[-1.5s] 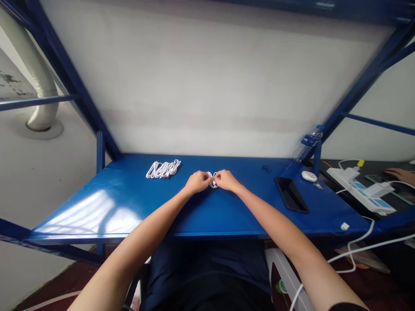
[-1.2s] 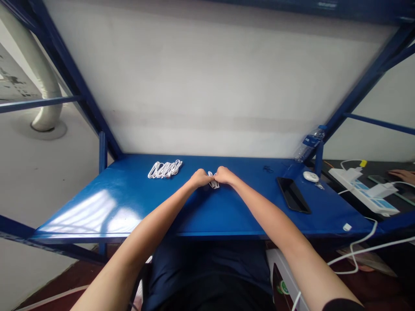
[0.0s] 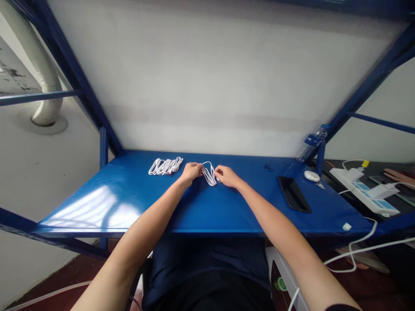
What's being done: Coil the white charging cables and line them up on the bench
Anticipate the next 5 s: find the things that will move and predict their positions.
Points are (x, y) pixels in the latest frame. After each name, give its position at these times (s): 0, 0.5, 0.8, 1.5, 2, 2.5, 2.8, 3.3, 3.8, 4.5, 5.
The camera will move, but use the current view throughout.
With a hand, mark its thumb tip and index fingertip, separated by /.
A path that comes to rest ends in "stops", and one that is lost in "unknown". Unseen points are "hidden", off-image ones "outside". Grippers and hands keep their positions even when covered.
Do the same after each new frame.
white charging cable: (209, 175) (210, 170) (210, 171) (212, 188) (205, 178) (210, 183) stops
left hand: (203, 164)/(204, 168) (201, 164)/(202, 163) (206, 171)/(206, 174) (167, 179)/(159, 185) (143, 161)/(145, 164) (179, 177)/(174, 182) (180, 181)/(179, 174) (186, 195)/(188, 198) (188, 188)/(192, 191) (192, 179)/(193, 182) (182, 189)/(182, 192)
right hand: (215, 173)/(215, 176) (213, 168)/(215, 170) (212, 173)/(214, 175) (243, 180)/(246, 186) (257, 180)/(261, 187) (245, 181)/(251, 185) (240, 180)/(238, 175) (236, 179)/(234, 178) (237, 179)/(235, 179) (237, 179)/(236, 179) (245, 179)/(241, 179)

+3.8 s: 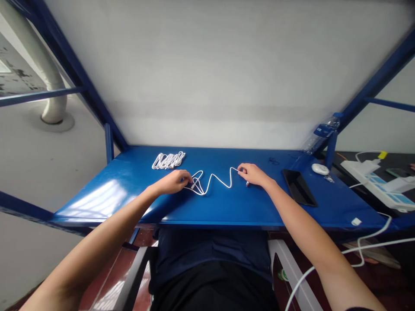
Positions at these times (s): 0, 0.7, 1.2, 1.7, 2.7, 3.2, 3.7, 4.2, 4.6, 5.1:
white charging cable: (211, 180) (213, 177) (212, 178) (213, 178) (211, 181) (211, 180) (219, 175) (221, 174) (220, 176) (224, 162)
left hand: (189, 182)/(193, 185) (192, 173)/(194, 176) (183, 183)/(183, 185) (185, 180)/(184, 181) (156, 185)/(156, 181) (177, 184)/(178, 183) (216, 174)/(222, 170) (220, 177)/(224, 176) (221, 180)/(220, 176) (227, 165)/(226, 162)
right hand: (239, 172)/(237, 173) (239, 172)/(238, 173) (247, 173)/(244, 172) (249, 185)/(249, 187) (267, 181)/(265, 179) (251, 184)/(247, 181) (222, 183)/(220, 184) (222, 175)/(221, 171) (220, 177)/(222, 178) (224, 154)/(225, 162)

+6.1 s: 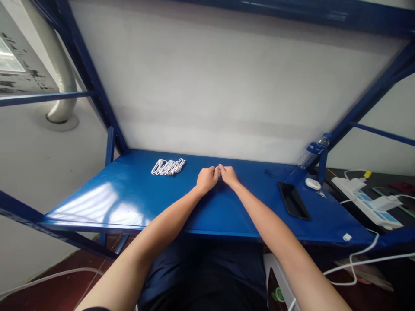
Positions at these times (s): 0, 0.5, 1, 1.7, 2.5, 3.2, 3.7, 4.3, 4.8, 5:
white charging cable: (219, 172) (220, 175) (217, 177) (219, 175) (225, 180) (221, 174) (222, 170) (222, 165) (215, 161) (213, 161)
black twist tie: hidden hidden hidden hidden hidden hidden (263, 168) (224, 170) (222, 176) (222, 173)
left hand: (217, 168)/(215, 175) (218, 169)/(217, 173) (217, 168)/(213, 177) (220, 172)/(215, 177) (224, 183)/(220, 182) (221, 176)/(217, 181) (223, 169)/(219, 180) (221, 162)/(221, 173) (216, 158)/(216, 170) (213, 156)/(214, 168)
right hand: (217, 165)/(220, 175) (217, 167)/(220, 177) (217, 169)/(221, 180) (215, 175)/(220, 176) (221, 171)/(225, 181) (273, 176)/(270, 178) (261, 168)/(258, 168) (226, 171)/(223, 172) (222, 176)/(222, 178) (223, 172)/(223, 174)

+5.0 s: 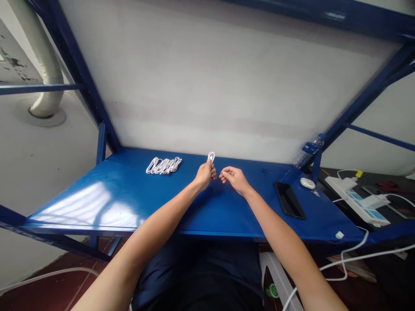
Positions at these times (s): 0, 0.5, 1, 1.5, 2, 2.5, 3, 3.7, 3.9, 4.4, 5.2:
white charging cable: (211, 160) (209, 156) (221, 167) (222, 168) (224, 171) (221, 171) (222, 171) (220, 173) (218, 176) stops
left hand: (211, 155)/(212, 168) (212, 156)/(211, 168) (223, 164)/(220, 174) (222, 175)/(218, 176) (220, 178)/(219, 179) (222, 167)/(219, 177) (222, 170)/(218, 181) (220, 170)/(216, 179) (221, 173)/(215, 181) (219, 176)/(214, 183) (217, 170)/(216, 178)
right hand: (221, 172)/(222, 173) (225, 170)/(225, 172) (225, 172)/(221, 175) (221, 172)/(221, 173) (221, 174)/(223, 173) (221, 175)/(221, 177) (221, 176)/(221, 180) (222, 176)/(220, 178) (223, 176)/(220, 179) (222, 180)/(218, 180) (221, 179)/(217, 180)

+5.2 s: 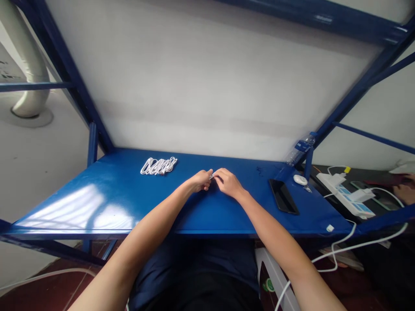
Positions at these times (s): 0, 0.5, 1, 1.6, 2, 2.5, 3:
white charging cable: (211, 176) (211, 174) (213, 176) (218, 169) (216, 169) (215, 170) (218, 167)
right hand: (216, 178)/(212, 179) (215, 178)/(210, 178) (215, 177)/(211, 179) (217, 172)/(218, 172) (217, 173)/(218, 173) (217, 175)/(213, 174) (217, 172)/(217, 173)

